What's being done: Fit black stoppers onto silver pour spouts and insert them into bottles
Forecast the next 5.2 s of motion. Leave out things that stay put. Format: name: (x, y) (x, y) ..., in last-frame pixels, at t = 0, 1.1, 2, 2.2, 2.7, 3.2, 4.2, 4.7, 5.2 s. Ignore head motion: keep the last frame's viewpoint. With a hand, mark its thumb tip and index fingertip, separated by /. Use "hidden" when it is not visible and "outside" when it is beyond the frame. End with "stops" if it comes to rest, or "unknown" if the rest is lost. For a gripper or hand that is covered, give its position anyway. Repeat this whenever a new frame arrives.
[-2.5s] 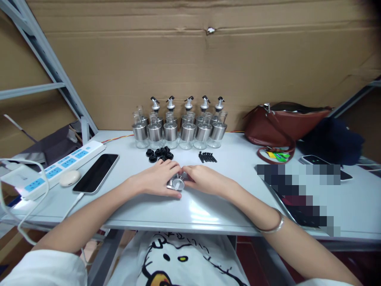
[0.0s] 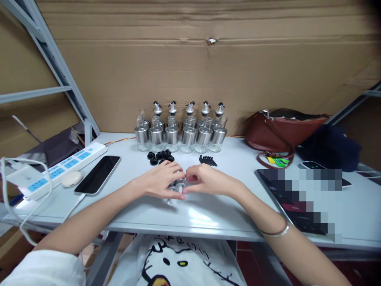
glass bottle with steel sleeve: (216, 126) (217, 123) (250, 109) (257, 119) (228, 205) (199, 208) (199, 209) stops
silver pour spout: (220, 110) (220, 110) (270, 76) (299, 66) (255, 166) (211, 186) (211, 183) (213, 182) (215, 177)
black round stopper: (218, 116) hidden hidden hidden (249, 177) hidden hidden hidden (212, 190)
black spout lever: (221, 105) (221, 104) (273, 67) (309, 50) (272, 151) (215, 176) (213, 170) (215, 166) (220, 156)
pile of silver pour spouts: (177, 188) (166, 181) stops
left hand: (187, 202)/(185, 184) (204, 245)/(207, 242) (205, 242)/(211, 240) (209, 247)/(221, 221) (211, 238)/(204, 191) (203, 230)/(207, 209) (204, 234)/(200, 218) (204, 237)/(202, 218) (207, 239)/(208, 218)
right hand: (182, 195)/(191, 187) (214, 112)/(213, 108) (258, 78)/(261, 79) (292, 64)/(291, 70) (257, 172)/(246, 161) (211, 195)/(199, 181) (214, 192)/(201, 178) (216, 190)/(203, 174) (226, 181)/(206, 175)

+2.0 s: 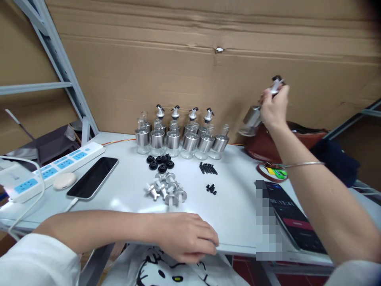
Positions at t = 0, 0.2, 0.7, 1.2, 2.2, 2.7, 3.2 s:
glass bottle with steel sleeve: (253, 119) (262, 130) (233, 221) (200, 220) (201, 222) (202, 223) (204, 223)
silver pour spout: (274, 88) (308, 82) (264, 182) (216, 200) (217, 197) (219, 196) (221, 190)
black round stopper: hidden hidden (255, 192) hidden hidden hidden (216, 204)
black spout lever: (279, 79) (320, 66) (283, 168) (222, 190) (220, 183) (222, 179) (228, 169)
left hand: (205, 258)/(211, 256) (209, 264)/(221, 235) (212, 255)/(205, 202) (204, 246)/(208, 222) (205, 250)/(201, 232) (205, 253)/(204, 232) (209, 256)/(210, 232)
right hand: (263, 89)/(267, 90) (303, 79)/(301, 85) (268, 190)/(255, 176) (218, 211)/(205, 194) (222, 210)/(207, 191) (225, 207)/(209, 187) (235, 199)/(212, 188)

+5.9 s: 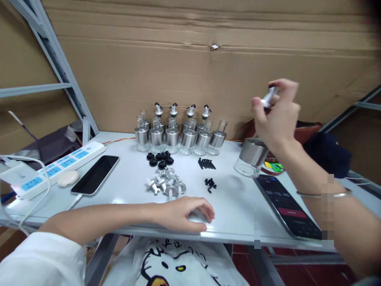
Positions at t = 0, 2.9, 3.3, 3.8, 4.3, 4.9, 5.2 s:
glass bottle with steel sleeve: (254, 152) (216, 128) stops
silver pour spout: (267, 100) hidden (203, 192) (207, 214) (207, 218) stops
black round stopper: (266, 110) hidden (202, 200) (203, 220) hidden hidden hidden
black spout lever: (272, 85) hidden hidden hidden (211, 182) (214, 163) (218, 167)
left hand: (207, 231)/(215, 219) (204, 226)/(212, 224) (214, 222)/(211, 216) (213, 235)/(203, 222) (212, 241)/(198, 223) stops

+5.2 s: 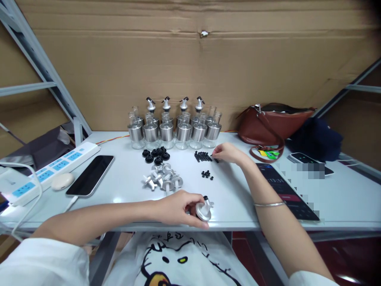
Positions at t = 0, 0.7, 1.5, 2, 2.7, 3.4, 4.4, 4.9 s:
silver pour spout: (204, 210) (204, 208) (204, 208) (204, 208) (204, 208) (203, 201) (196, 196) (195, 187)
black round stopper: hidden hidden hidden hidden hidden (201, 208) (197, 196) (195, 190)
small black spout cap: (205, 198) (205, 196) (205, 196) (205, 196) (205, 195) (202, 187) (195, 183) hidden
left hand: (210, 232)/(197, 216) (209, 231)/(198, 216) (209, 231)/(198, 216) (210, 231)/(197, 216) (210, 231)/(200, 216) (210, 218)/(203, 212) (206, 208)/(200, 210) (196, 189)/(205, 209)
right hand: (215, 157)/(213, 159) (214, 155)/(211, 158) (204, 156)/(197, 159) (206, 158)/(198, 161) (213, 154)/(206, 156) (204, 180)/(200, 182) (194, 184)/(199, 184) (183, 177)/(199, 181)

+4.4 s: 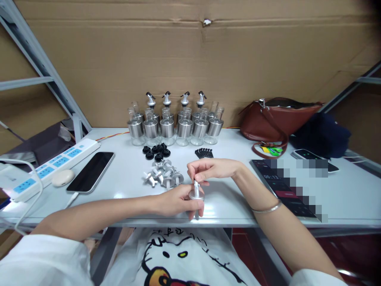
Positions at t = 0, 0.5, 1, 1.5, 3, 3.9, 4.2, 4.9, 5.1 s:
silver pour spout: (196, 193) (196, 184) (190, 186) (192, 189) (195, 198) stops
black round stopper: (197, 193) (196, 187) (195, 196) (196, 203) hidden hidden hidden hidden hidden
small black spout cap: (195, 180) hidden hidden hidden (206, 166) hidden hidden hidden hidden
left hand: (207, 205)/(200, 207) (197, 186)/(205, 205) (205, 186)/(200, 199) (208, 195)/(199, 207) (207, 209)/(203, 208) stops
right hand: (195, 181)/(199, 181) (183, 174)/(200, 178) (184, 174)/(194, 181) (183, 179)/(201, 183) (204, 163)/(206, 168) (214, 176)/(202, 169) (213, 178)/(201, 171) (208, 177)/(202, 175) (203, 172)/(199, 169)

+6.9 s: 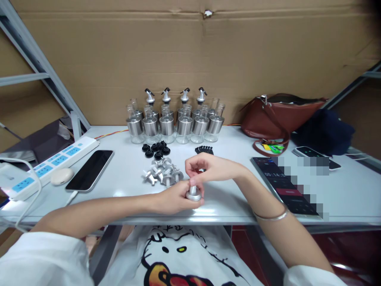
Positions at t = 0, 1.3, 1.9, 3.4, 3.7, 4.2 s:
silver pour spout: (193, 193) (187, 170) (188, 168) (203, 139) stops
black round stopper: hidden (183, 170) (185, 170) (148, 127) hidden hidden
left hand: (207, 203)/(201, 198) (184, 184)/(175, 175) (179, 170)/(173, 176) (139, 137)/(149, 136) (143, 144)/(151, 145) (148, 146)/(152, 147)
right hand: (186, 184)/(196, 179) (185, 158)/(195, 169) (188, 157)/(200, 169) (200, 135)/(210, 146) stops

